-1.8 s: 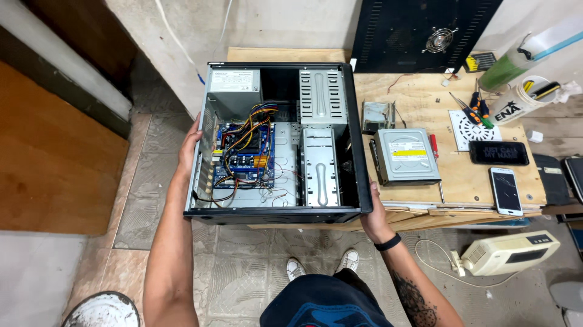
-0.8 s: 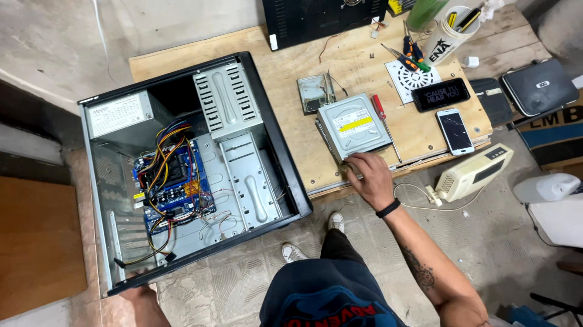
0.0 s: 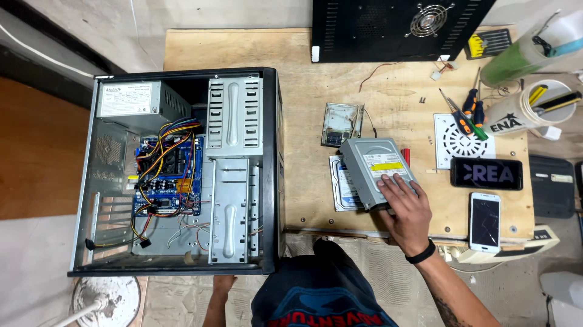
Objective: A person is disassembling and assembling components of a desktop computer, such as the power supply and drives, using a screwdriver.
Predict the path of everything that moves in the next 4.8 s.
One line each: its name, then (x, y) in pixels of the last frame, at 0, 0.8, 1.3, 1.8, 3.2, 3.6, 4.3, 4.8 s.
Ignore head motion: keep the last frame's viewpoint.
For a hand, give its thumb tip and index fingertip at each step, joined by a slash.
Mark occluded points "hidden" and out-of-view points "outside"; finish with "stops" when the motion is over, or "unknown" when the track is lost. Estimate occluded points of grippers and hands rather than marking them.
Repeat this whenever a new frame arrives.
open black desktop computer case: (178, 170) (183, 177) (183, 175) (180, 183) (172, 184) (173, 185) (190, 182) (183, 180)
silver optical disc drive: (378, 171) (330, 98) (320, 97) (307, 116) (246, 117) (247, 116) (245, 95) (238, 97)
left hand: (234, 259)/(238, 260) (246, 210)/(220, 184) (280, 192)/(253, 149) (264, 214)/(243, 170) (274, 219)/(258, 174) (272, 216)/(259, 174) (251, 159)/(242, 137) (228, 112)/(208, 87)
right hand: (379, 203)/(377, 183) (347, 117)/(356, 100) (337, 117)/(344, 102) (326, 137)/(333, 114) (285, 138)/(286, 114) (284, 138)/(285, 113) (288, 111)/(288, 88) (275, 110)/(291, 82)

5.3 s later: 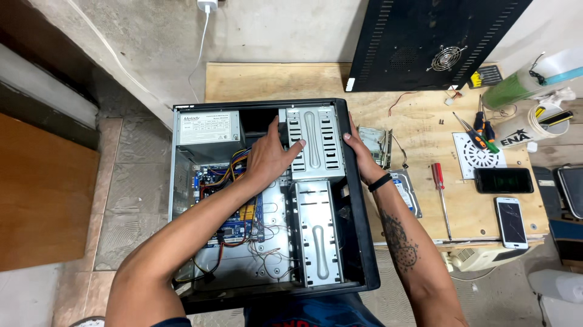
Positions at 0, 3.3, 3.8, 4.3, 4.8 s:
small metal screw: hidden (442, 169) (440, 186) (420, 172) (389, 154)
right hand: (342, 132)/(347, 109) (441, 169)/(440, 165) (440, 187)/(443, 184) (452, 173)/(452, 168) (434, 173)/(442, 161)

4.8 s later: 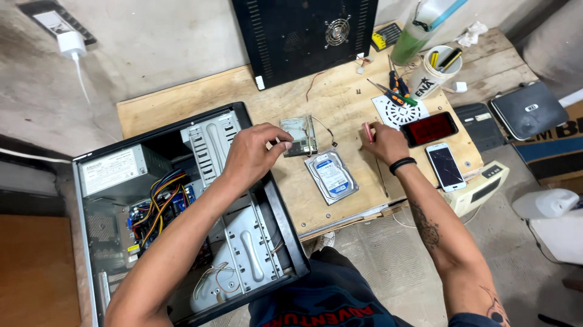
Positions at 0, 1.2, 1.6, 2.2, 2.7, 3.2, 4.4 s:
long red-handled screwdriver: (373, 153) (292, 123) (280, 122) (267, 118) (263, 114) (257, 115) (207, 91)
small metal screw: (291, 143) (217, 144) (202, 140) (189, 130) (187, 128) (184, 128) (179, 128)
left hand: (285, 143)/(291, 141) (213, 147)/(214, 141) (198, 143)/(200, 137) (184, 131)/(188, 127) (185, 130)/(187, 125) (186, 131)/(188, 123) (198, 157)/(198, 137)
right hand: (364, 143)/(371, 129) (307, 120)/(310, 109) (296, 121)/(300, 111) (284, 118)/(288, 110) (279, 114)/(283, 104) (264, 121)/(283, 105) (210, 90)/(212, 65)

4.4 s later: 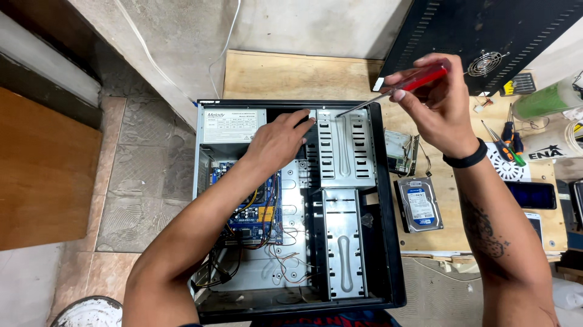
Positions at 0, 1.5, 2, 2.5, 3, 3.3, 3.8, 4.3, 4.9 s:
long red-handled screwdriver: (392, 92) (355, 86) (349, 90) (349, 96) (348, 85) (348, 84) (343, 82) stops
small metal screw: (337, 116) (326, 118) stops
right hand: (396, 93)/(417, 69) (356, 89)/(363, 58) (341, 93)/(367, 37) (346, 88)/(346, 59) (338, 76)/(339, 39) (336, 71)/(338, 45) (330, 72)/(332, 34) (333, 69)/(324, 30) (327, 76)/(331, 37)

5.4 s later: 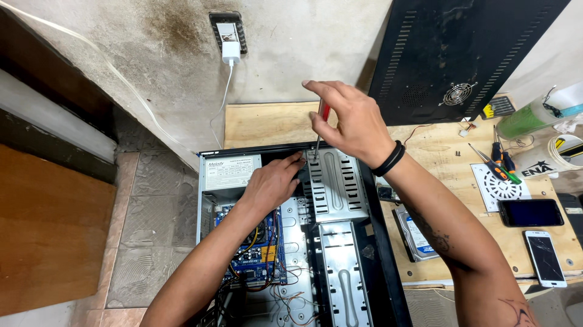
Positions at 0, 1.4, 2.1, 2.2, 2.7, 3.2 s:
right hand: (310, 114)/(303, 87) (306, 121)/(293, 99) (315, 122)/(304, 93) (314, 117)/(310, 87) (323, 128)/(315, 97) (312, 133)/(303, 100)

